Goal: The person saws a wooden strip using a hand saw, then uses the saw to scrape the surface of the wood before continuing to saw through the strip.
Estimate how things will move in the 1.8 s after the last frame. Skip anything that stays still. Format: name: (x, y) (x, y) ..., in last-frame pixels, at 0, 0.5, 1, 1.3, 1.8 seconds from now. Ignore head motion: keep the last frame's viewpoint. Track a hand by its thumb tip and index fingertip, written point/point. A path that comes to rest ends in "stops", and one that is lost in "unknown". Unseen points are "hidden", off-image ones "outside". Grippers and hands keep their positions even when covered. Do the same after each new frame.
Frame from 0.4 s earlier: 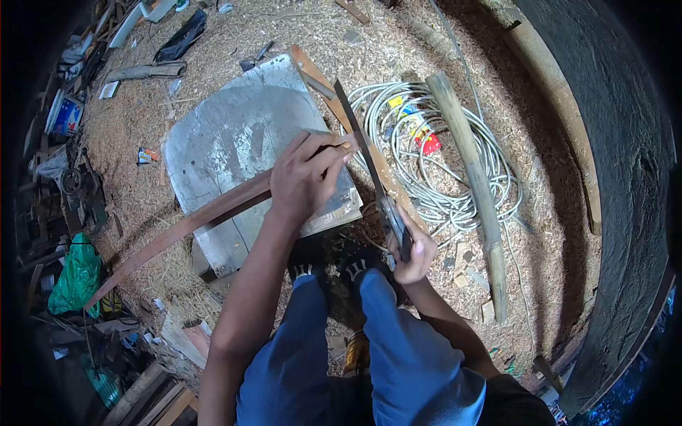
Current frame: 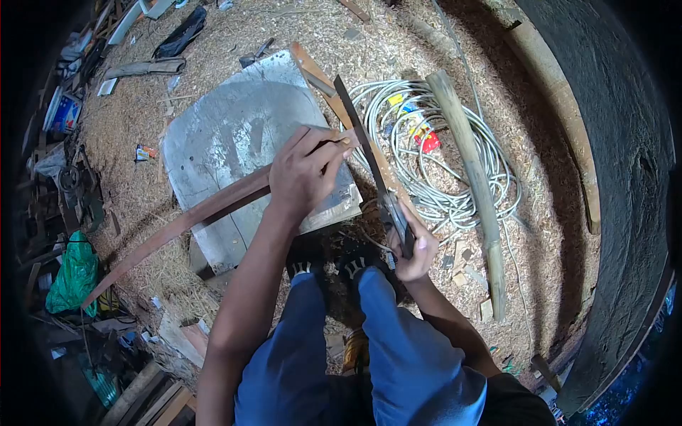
hand saw: (374, 176) (377, 183) (386, 209) (379, 187) (384, 197)
right hand: (424, 233)/(401, 197) (419, 246)/(401, 209) (420, 271)/(411, 237) (407, 243)/(402, 215) (414, 256)/(406, 228)

